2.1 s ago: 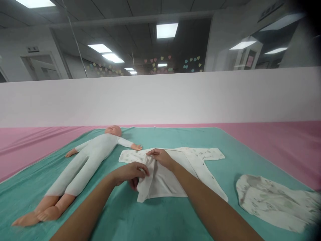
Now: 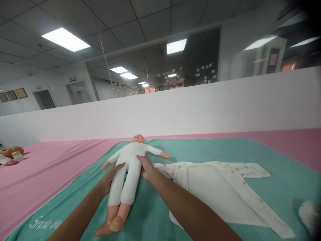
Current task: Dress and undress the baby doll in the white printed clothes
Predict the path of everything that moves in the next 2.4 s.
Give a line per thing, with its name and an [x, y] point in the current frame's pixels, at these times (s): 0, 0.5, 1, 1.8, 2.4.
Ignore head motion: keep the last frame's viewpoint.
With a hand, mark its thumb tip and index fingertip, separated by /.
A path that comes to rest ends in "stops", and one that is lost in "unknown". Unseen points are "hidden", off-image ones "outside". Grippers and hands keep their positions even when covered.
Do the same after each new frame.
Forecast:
baby doll with white body: [130, 162] [200, 173] [259, 198] [228, 185] [215, 192]
white printed baby shirt: [213, 191] [213, 191] [213, 191] [213, 191] [184, 193]
right hand: [138, 157]/[140, 152] [208, 164]/[201, 155] [260, 186]/[242, 174] [250, 179]/[247, 189] [192, 174]/[188, 166]

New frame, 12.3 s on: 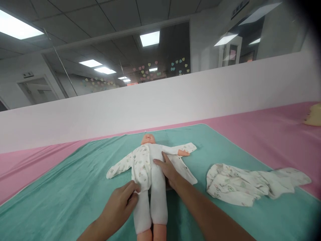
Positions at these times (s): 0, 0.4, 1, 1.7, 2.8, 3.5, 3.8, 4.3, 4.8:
baby doll with white body: [152, 175] [153, 175] [154, 175] [152, 176] [148, 173] [149, 176] [154, 181] stops
white printed baby shirt: [143, 166] [142, 162] [144, 165] [143, 169] [140, 168] [165, 170] [171, 172] [171, 170] [173, 170]
left hand: [134, 192]/[137, 195] [146, 190]/[145, 178] [146, 184]/[147, 188] [116, 172]/[113, 169] [113, 166]/[114, 159] [150, 146]/[153, 141] [176, 155]/[177, 152] [175, 147]/[176, 145] [175, 149]/[175, 147]

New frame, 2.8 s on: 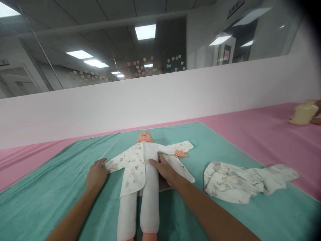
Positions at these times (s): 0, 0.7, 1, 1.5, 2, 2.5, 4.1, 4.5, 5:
baby doll with white body: [145, 175] [146, 178] [151, 183] [149, 185] [150, 186] [142, 163] [145, 183] stops
white printed baby shirt: [135, 167] [162, 170] [168, 171] [168, 170] [170, 169] [174, 165] [156, 157] [152, 156] [153, 159]
left hand: [105, 167]/[107, 159] [146, 145]/[150, 139] [173, 154]/[174, 150] [172, 146]/[173, 144] [172, 147]/[173, 146] [170, 149]/[168, 150] [153, 153]/[155, 144] [146, 140]/[148, 138] [150, 142]/[151, 143]
right hand: [153, 161]/[155, 154] [186, 151]/[186, 154] [189, 152]/[189, 151] [180, 147]/[180, 150] [182, 144]/[178, 148] [190, 140]/[187, 143] [158, 181]/[146, 160] [152, 174]/[151, 164] [147, 180]/[144, 179]

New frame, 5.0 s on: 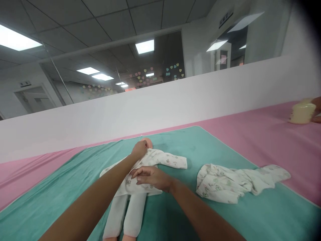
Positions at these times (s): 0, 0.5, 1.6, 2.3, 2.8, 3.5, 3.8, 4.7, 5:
baby doll with white body: [135, 187] [135, 187] [136, 181] [136, 180] [145, 172] stops
white printed baby shirt: [148, 163] [144, 173] [142, 167] [138, 169] [143, 160] [143, 160] [138, 159] [139, 157] [138, 156]
left hand: [147, 148]/[148, 148] [147, 160]/[150, 152] [138, 154]/[141, 152] [125, 166]/[129, 166] [136, 173]/[135, 159] [128, 179]/[133, 170] [120, 174]/[125, 168] [133, 177]/[135, 168] [134, 178]/[136, 167]
right hand: [138, 180]/[136, 179] [163, 157]/[164, 164] [150, 176]/[158, 183] [150, 163]/[150, 163] [154, 156]/[157, 149] [148, 174]/[151, 176] [149, 168]/[154, 173] [144, 165]/[146, 170] [131, 170]/[134, 174]

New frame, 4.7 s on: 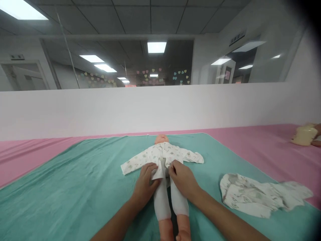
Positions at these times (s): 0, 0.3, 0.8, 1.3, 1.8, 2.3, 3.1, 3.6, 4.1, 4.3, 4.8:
white printed baby shirt: [163, 156] [163, 155] [165, 159] [166, 160] [165, 156] [164, 158] [167, 159] [166, 162] [164, 158] stops
left hand: [156, 178]/[158, 168] [157, 178]/[160, 167] [157, 179]/[159, 167] [156, 178]/[159, 168] [156, 175]/[158, 176] [158, 179]/[162, 170] [162, 176]/[161, 183] [159, 172]/[162, 162] [164, 180]/[170, 170] stops
right hand: [170, 166]/[172, 172] [158, 170]/[161, 175] [198, 154]/[204, 159] [205, 149]/[206, 149] [171, 169]/[174, 164] [180, 168]/[177, 169] [178, 177]/[178, 181] [168, 145]/[172, 145] [160, 141]/[161, 142] [162, 138]/[161, 143] [174, 146]/[169, 146]

